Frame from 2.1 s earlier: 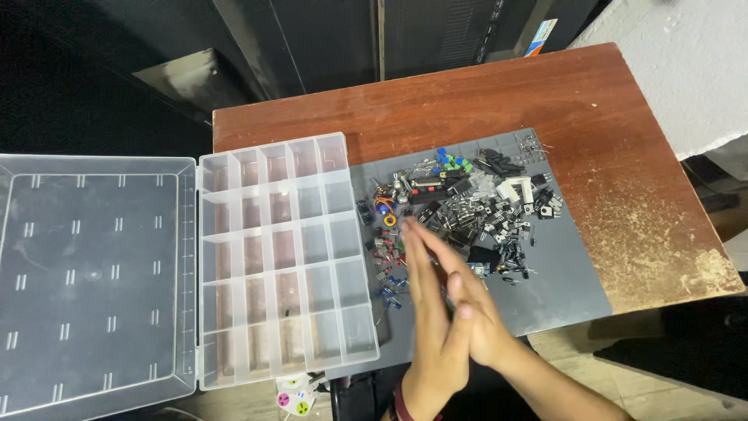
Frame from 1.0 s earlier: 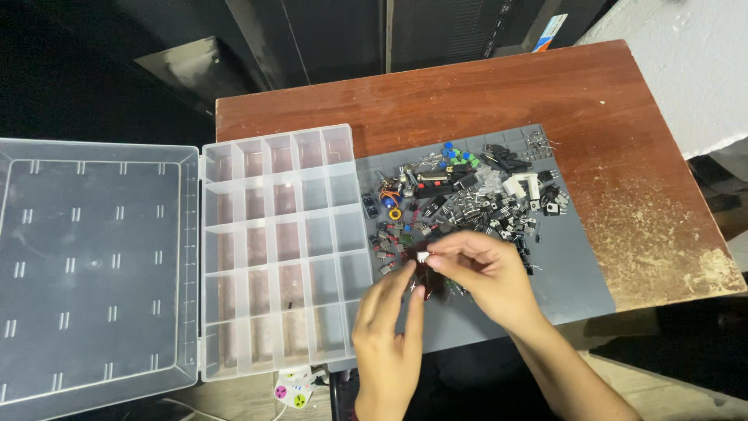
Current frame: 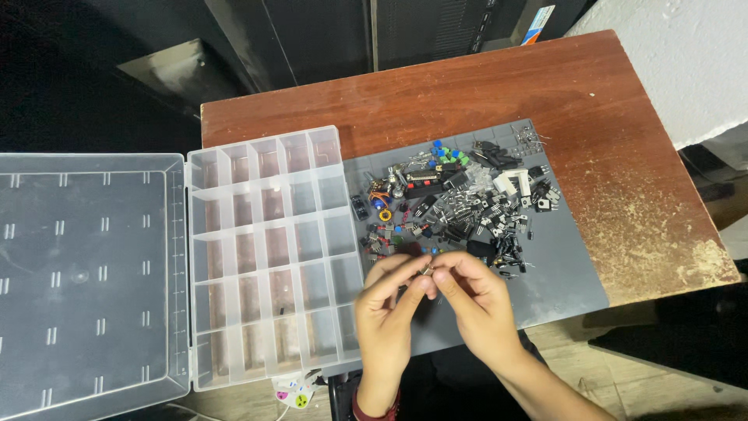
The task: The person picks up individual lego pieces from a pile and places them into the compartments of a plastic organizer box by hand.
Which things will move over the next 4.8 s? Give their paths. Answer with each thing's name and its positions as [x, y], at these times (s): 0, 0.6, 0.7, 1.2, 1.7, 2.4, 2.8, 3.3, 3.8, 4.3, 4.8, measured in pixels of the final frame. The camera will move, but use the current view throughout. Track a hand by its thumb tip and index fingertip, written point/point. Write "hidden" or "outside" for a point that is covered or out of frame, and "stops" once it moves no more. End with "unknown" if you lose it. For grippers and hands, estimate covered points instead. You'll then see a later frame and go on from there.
small red and silver push switch: [428, 270] [432, 270] [430, 268] [430, 269] [426, 273] [418, 281] [425, 291] [424, 280] [426, 277] [419, 277] [423, 290]
left hand: [427, 279]/[426, 257] [428, 278]/[424, 269] [427, 274]/[423, 266] [431, 279]/[427, 250] [424, 284]/[417, 271] [408, 277]/[421, 271] [420, 285]/[430, 273] [417, 277]/[430, 275] [418, 283]/[430, 272] [412, 279]/[426, 270] [421, 282]/[426, 284]
right hand: [437, 273]/[427, 276] [444, 270]/[428, 281] [443, 271]/[428, 275] [439, 273]/[429, 289] [433, 281]/[419, 286] [425, 293]/[428, 260] [426, 303]/[418, 273] [427, 290]/[421, 268] [430, 282]/[423, 264] [416, 290]/[419, 266] [416, 299]/[416, 268]

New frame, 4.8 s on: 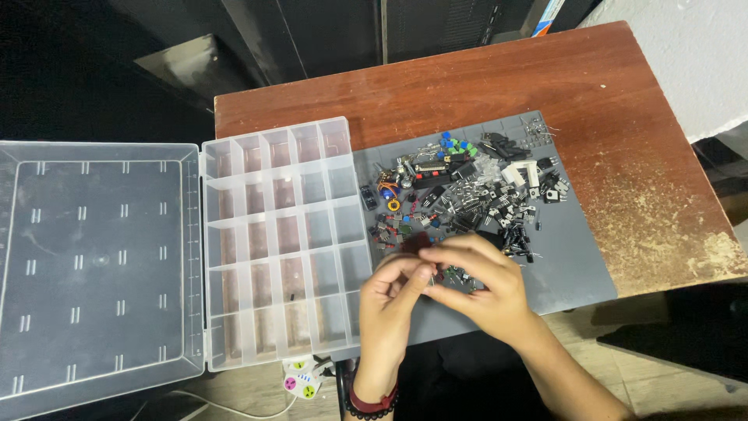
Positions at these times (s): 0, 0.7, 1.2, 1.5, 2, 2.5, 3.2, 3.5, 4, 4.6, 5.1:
small red and silver push switch: [431, 276] [436, 267] [437, 268] [437, 270] [435, 269] [434, 269] [429, 273] [394, 293] [357, 317] [364, 309] hidden
left hand: [429, 268]/[433, 270] [439, 277]/[437, 261] [442, 273]/[438, 263] [434, 274]/[438, 263] [428, 270]/[434, 263] [429, 272]/[435, 262] [428, 282]/[434, 266] [402, 305]/[396, 292] [366, 325]/[355, 320] [368, 318]/[353, 301] [369, 306]/[361, 291]
right hand: [424, 284]/[424, 253] [436, 271]/[436, 254] [436, 272]/[435, 255] [434, 272]/[435, 254] [428, 274]/[434, 250] [433, 276]/[434, 254] [428, 282]/[423, 258] [439, 260]/[439, 243] [427, 256]/[425, 251] [418, 267]/[380, 257] [398, 254]/[394, 249]

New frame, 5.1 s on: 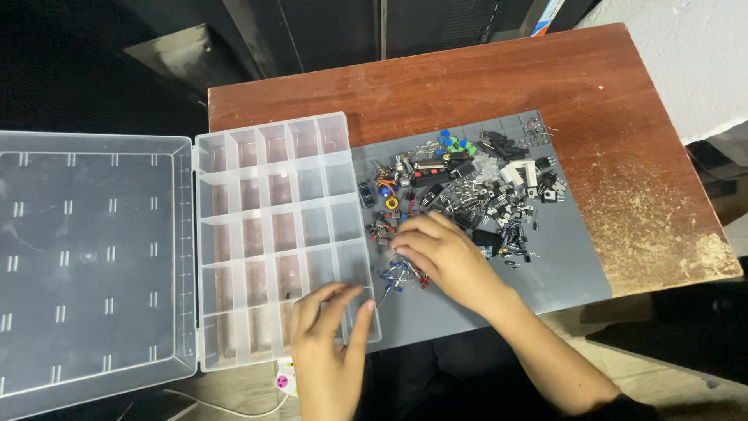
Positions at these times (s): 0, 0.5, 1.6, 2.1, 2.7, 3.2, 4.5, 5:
small red and silver push switch: hidden [438, 229] [432, 269] [434, 270] [441, 254] [441, 273] stops
left hand: [369, 305]/[361, 289] [420, 274]/[419, 258] [426, 272]/[429, 253] [429, 269]/[429, 250] [443, 273]/[440, 241] [444, 281]/[448, 251] [447, 282]/[449, 256] [444, 281]/[447, 259]
right hand: [398, 252]/[395, 247] [448, 228]/[439, 225] [437, 288]/[426, 250] [435, 284]/[432, 258] [444, 263]/[440, 264] [444, 270]/[440, 281] [448, 268]/[439, 276] [446, 268]/[445, 282]

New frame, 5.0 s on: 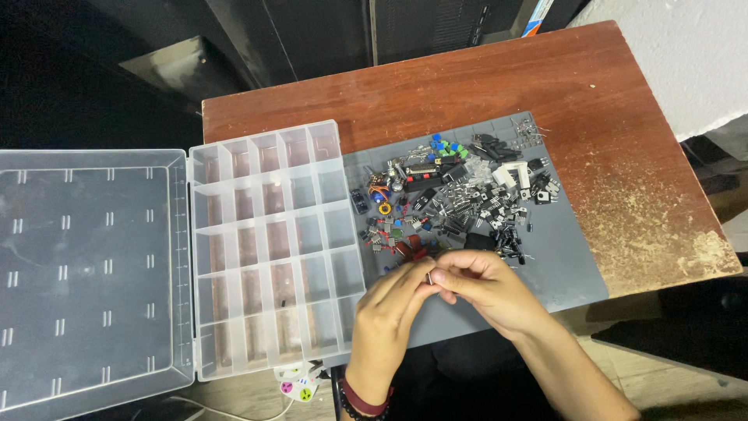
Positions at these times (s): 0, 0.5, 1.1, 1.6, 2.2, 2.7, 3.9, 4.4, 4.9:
left hand: [431, 289]/[433, 266] [429, 291]/[434, 268] [431, 292]/[432, 265] [430, 289]/[428, 268] [425, 287]/[427, 264] [422, 287]/[422, 266] [417, 285]/[413, 281] [412, 285]/[418, 259] [407, 287]/[421, 267]
right hand: [435, 275]/[435, 288] [434, 276]/[436, 292] [435, 276]/[429, 287] [432, 274]/[432, 288] [430, 273]/[429, 287] [428, 277]/[416, 282] [422, 293]/[419, 256] [422, 287]/[420, 262] [419, 284]/[414, 261]

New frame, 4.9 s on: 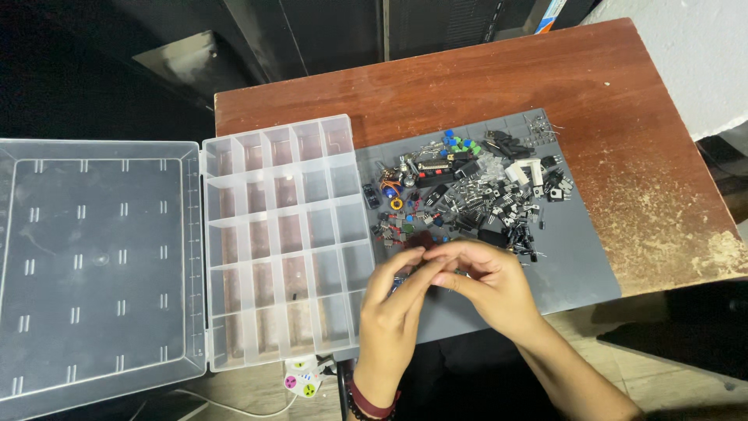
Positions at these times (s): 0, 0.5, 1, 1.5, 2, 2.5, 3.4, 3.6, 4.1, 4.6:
small red and silver push switch: hidden hidden hidden hidden [412, 263] [422, 274] [437, 298] [440, 296] [439, 294] [433, 296]
left hand: [423, 280]/[438, 260] [425, 280]/[440, 262] [426, 281]/[438, 266] [424, 278]/[433, 262] [413, 273]/[414, 262] [421, 281]/[426, 264] [429, 295]/[441, 300] [430, 293]/[442, 296] [428, 289]/[440, 292] [435, 306]/[438, 290]
right hand: [434, 278]/[428, 255] [434, 279]/[428, 258] [431, 283]/[426, 262] [429, 287]/[423, 257] [430, 286]/[429, 253] [427, 285]/[420, 256] [438, 307]/[437, 283] [440, 303]/[437, 279] [441, 298]/[437, 277] [435, 303]/[431, 287]

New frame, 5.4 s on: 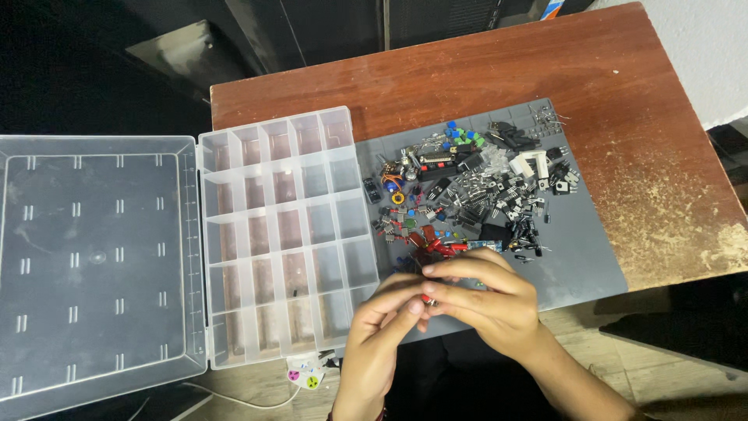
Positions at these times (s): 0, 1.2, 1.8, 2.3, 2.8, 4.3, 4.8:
small red and silver push switch: [427, 301] [356, 294] [359, 292] stops
small red and silver push switch: hidden [376, 229] [425, 212] [446, 225] [437, 233] [449, 219] [452, 216]
left hand: [420, 303]/[436, 287] [381, 317]/[368, 294] [399, 280]/[392, 253] [444, 255]/[441, 214] [434, 247]/[432, 225] unknown
right hand: [430, 303]/[427, 287] [390, 251]/[374, 233] [436, 223]/[433, 207] [444, 240]/[448, 236] [440, 240]/[443, 214] [450, 226]/[452, 211] [451, 225]/[454, 209]

